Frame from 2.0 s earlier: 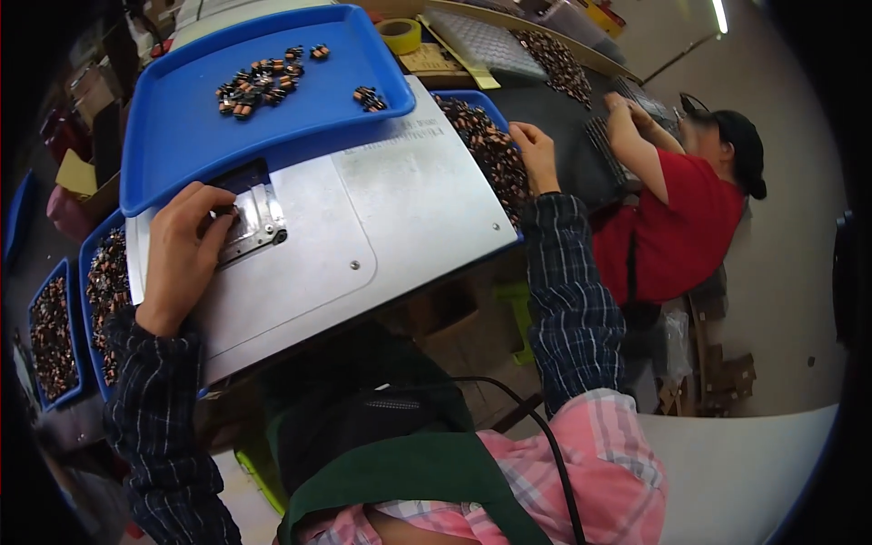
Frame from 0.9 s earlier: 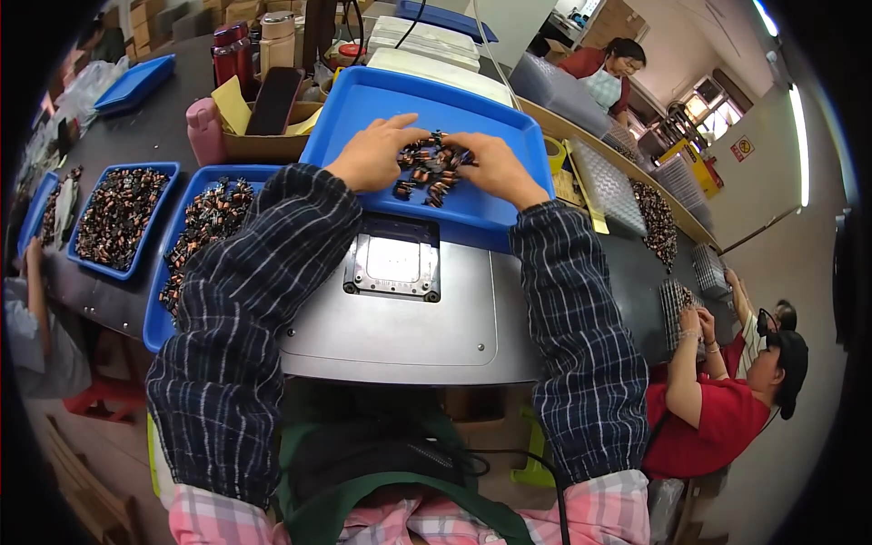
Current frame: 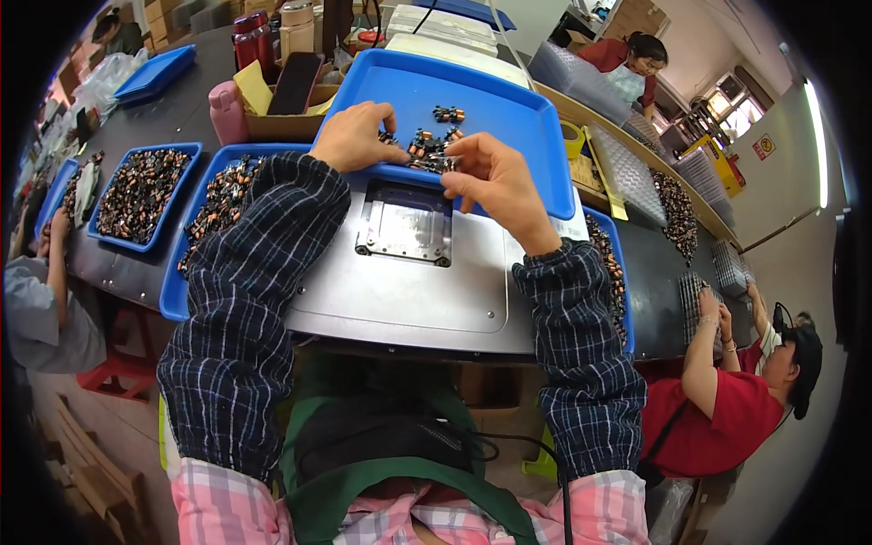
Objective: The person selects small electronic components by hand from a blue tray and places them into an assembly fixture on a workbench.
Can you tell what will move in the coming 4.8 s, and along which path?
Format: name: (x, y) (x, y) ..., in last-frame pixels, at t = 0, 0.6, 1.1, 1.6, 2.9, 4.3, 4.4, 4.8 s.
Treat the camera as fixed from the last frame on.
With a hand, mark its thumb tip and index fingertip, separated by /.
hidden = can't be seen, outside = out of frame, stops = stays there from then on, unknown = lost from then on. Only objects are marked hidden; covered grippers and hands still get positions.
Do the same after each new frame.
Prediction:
small copper coil component: (450, 163) (415, 215) (407, 216) (409, 217) (414, 215) hidden hidden hidden
small copper coil component: hidden (405, 130) (399, 134) (382, 110) (397, 177) hidden hidden hidden
small copper coil component: hidden (483, 173) (483, 173) (483, 173) (483, 173) (482, 152) (477, 155) (411, 217)
left hand: (398, 155)/(385, 127) (401, 141)/(406, 113) (393, 144)/(395, 124) (385, 118)/(391, 96) (394, 181)/(398, 171) (344, 147)/(351, 130) (376, 141)/(387, 123) (400, 134)/(409, 118)
right hand: (448, 174)/(443, 156) (417, 222)/(404, 205) (410, 223)/(397, 208) (411, 222)/(397, 207) (421, 222)/(406, 206) (486, 160)/(488, 155) (478, 158)/(477, 152) (416, 219)/(417, 204)

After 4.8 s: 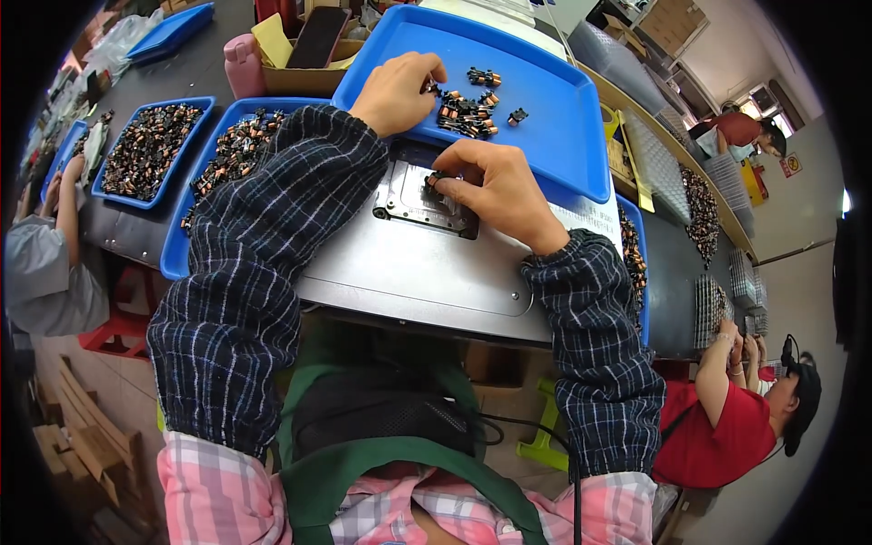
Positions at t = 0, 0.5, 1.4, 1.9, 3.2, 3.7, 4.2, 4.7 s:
small copper coil component: (431, 87) (423, 88) (435, 181) (375, 137) hidden hidden hidden hidden
small copper coil component: (518, 117) (518, 117) (512, 115) (463, 160) hidden hidden hidden hidden
small copper coil component: hidden hidden hidden hidden (437, 88) (429, 147) (438, 179) (289, 135)
handful of copper coil components: hidden hidden hidden hidden hidden (507, 124) (487, 141) (453, 177)
left hand: (428, 94)/(439, 79) (423, 99)/(426, 79) (435, 183)/(442, 177) (373, 146)/(382, 129) (435, 98)/(447, 81) (428, 150)/(437, 140) (434, 189)/(444, 180) (300, 131)/(305, 118)
right hand: (439, 185)/(441, 169) (434, 181)/(439, 167) (515, 117)/(512, 104) (454, 170)/(447, 150) (511, 106)/(510, 107) (492, 125)/(494, 117) (466, 141)/(462, 127) (439, 181)/(433, 166)

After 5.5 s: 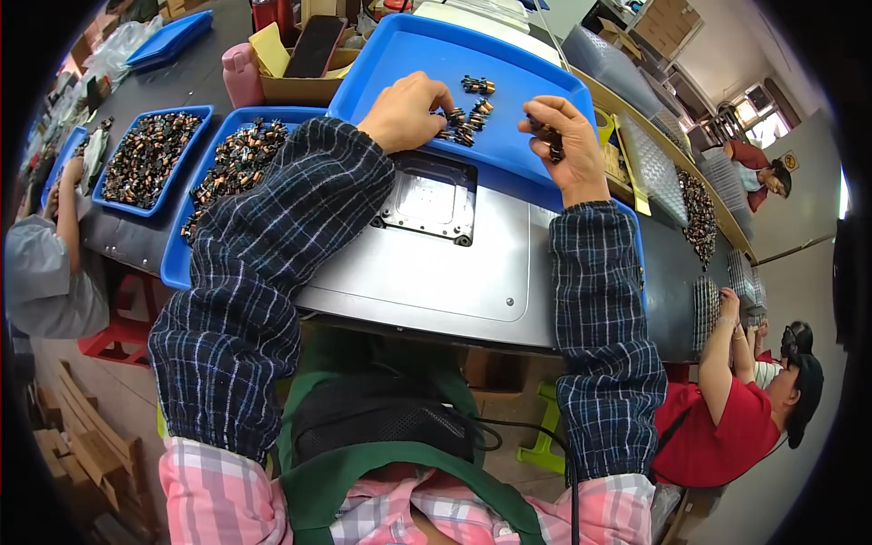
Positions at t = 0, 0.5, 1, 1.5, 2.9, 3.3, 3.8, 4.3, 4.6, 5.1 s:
handful of copper coil components: (548, 138) (542, 135) (537, 133) (474, 155) (513, 107) (514, 113) (515, 122) (474, 161) (478, 162) (510, 169)
small copper coil component: (448, 116) (432, 102) (428, 174) (432, 187) hidden hidden hidden hidden hidden hidden
small copper coil component: hidden hidden hidden hidden (453, 122) (433, 116) (430, 188) (438, 193) (433, 187) (434, 196)
left hand: (441, 117)/(444, 101) (431, 106)/(439, 85) (425, 173)/(429, 160) (431, 189)/(435, 175) (450, 128)/(448, 118) (428, 125)/(440, 107) (426, 193)/(439, 182) (431, 202)/(441, 190) stops
right hand: (536, 96)/(531, 96) (480, 100)/(492, 109) (521, 97)/(514, 87) (455, 162)/(449, 148) (483, 104)/(483, 103) (487, 117)/(496, 114) (493, 126)/(490, 116) (460, 167)/(460, 155) (461, 168)/(461, 156) (492, 165)/(490, 153)

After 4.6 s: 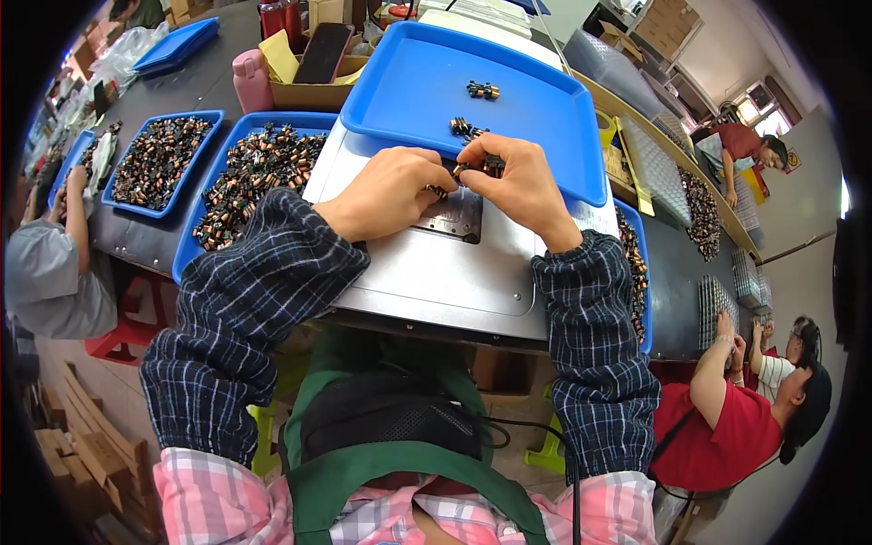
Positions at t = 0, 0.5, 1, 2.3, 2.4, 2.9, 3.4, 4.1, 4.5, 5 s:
handful of copper coil components: (481, 166) (512, 172) (662, 323) (692, 263) (661, 213) (476, 187) (452, 194) hidden hidden hidden
small copper coil component: (437, 191) (439, 199) hidden (447, 207) (438, 206) (423, 170) hidden hidden hidden hidden
small copper coil component: hidden hidden hidden hidden hidden hidden hidden (444, 109) (421, 81) (434, 148)
left hand: (433, 201)/(444, 190) (437, 202)/(441, 194) (445, 166)/(455, 155) (432, 203)/(445, 195) (423, 201)/(438, 194) (402, 171)/(415, 163) (294, 147)/(295, 135) (451, 120)/(463, 105) (438, 96)/(441, 75) (427, 153)/(447, 137)
right hand: (465, 172)/(465, 161) (494, 168)/(492, 157) (671, 292)/(675, 285) (698, 247)/(700, 231) (654, 211)/(653, 191) (461, 188)/(456, 173) (447, 195)/(440, 185) (653, 254)/(655, 250) (630, 246)/(642, 237) (475, 136)/(488, 133)

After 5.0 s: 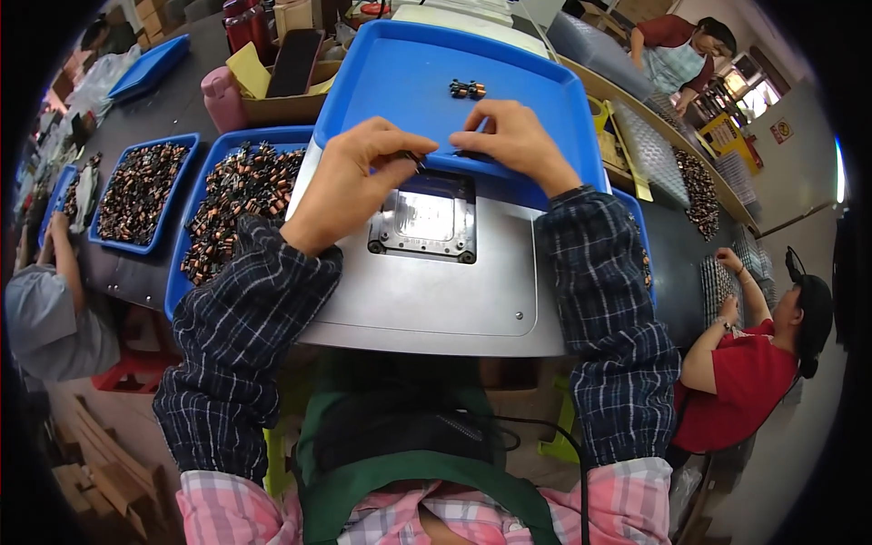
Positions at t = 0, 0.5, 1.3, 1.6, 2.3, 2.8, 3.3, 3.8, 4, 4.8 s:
small copper coil component: (413, 159) (424, 214) (272, 168) hidden hidden hidden hidden hidden hidden hidden
small copper coil component: (467, 149) (487, 150) (424, 207) (416, 208) hidden hidden hidden hidden hidden hidden
small copper coil component: (459, 89) (459, 89) (459, 89) (459, 89) (452, 106) (439, 149) (420, 210) (419, 210) (386, 178) hidden
small copper coil component: hidden hidden (486, 157) (486, 157) (501, 142) (505, 148) (505, 128) (442, 168) (437, 191) (422, 207)
small copper coil component: (477, 90) (477, 90) (477, 90) (477, 90) (477, 90) (477, 90) (477, 90) (477, 90) (477, 90) (455, 109)
left hand: (405, 166)/(425, 146) (420, 213)/(430, 204) (273, 180)/(275, 161) (277, 176)/(279, 162) (441, 113)/(455, 100) (409, 132)/(398, 121) (412, 214)/(423, 199) (413, 213)/(425, 203) (383, 187)/(391, 168) (458, 111)/(464, 96)
right hand: (455, 138)/(469, 133) (474, 129)/(488, 129) (428, 209)/(418, 195) (418, 208)/(409, 199) (481, 139)/(485, 141) (501, 159)/(501, 147) (499, 142)/(497, 130) (448, 178)/(439, 160) (444, 200)/(432, 182) (421, 215)/(407, 200)

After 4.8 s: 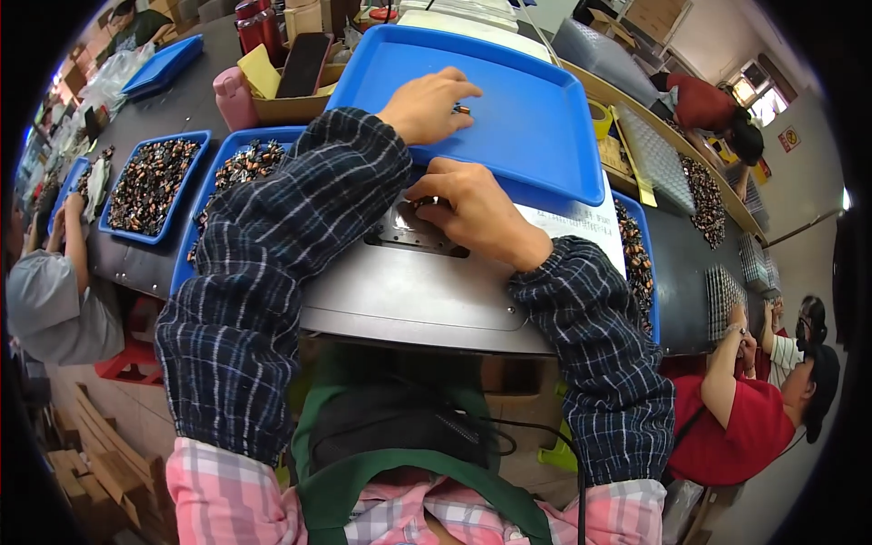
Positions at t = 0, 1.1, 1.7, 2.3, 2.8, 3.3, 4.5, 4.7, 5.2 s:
blue tray full of components: (635, 262) (635, 262) (635, 262) (635, 262) (651, 265) (640, 262) (677, 254) (672, 256) (665, 264)
small copper coil component: (426, 203) (466, 177) (428, 203) (648, 205) hidden hidden hidden hidden hidden
left hand: (465, 112)/(472, 97) (424, 101)/(424, 90) (436, 116)/(439, 110) (235, 201)/(241, 182) (264, 284)/(261, 265) (264, 284)/(259, 266) (341, 293)/(344, 281) (306, 346)/(303, 333) (180, 272)/(169, 256)
right hand: (426, 211)/(413, 196) (449, 184)/(444, 170) (431, 204)/(422, 193) (629, 194)/(633, 185) (565, 333)/(577, 326) (564, 328)/(577, 326) (653, 298)/(660, 308) (655, 300)/(664, 303) (544, 438)/(509, 409)

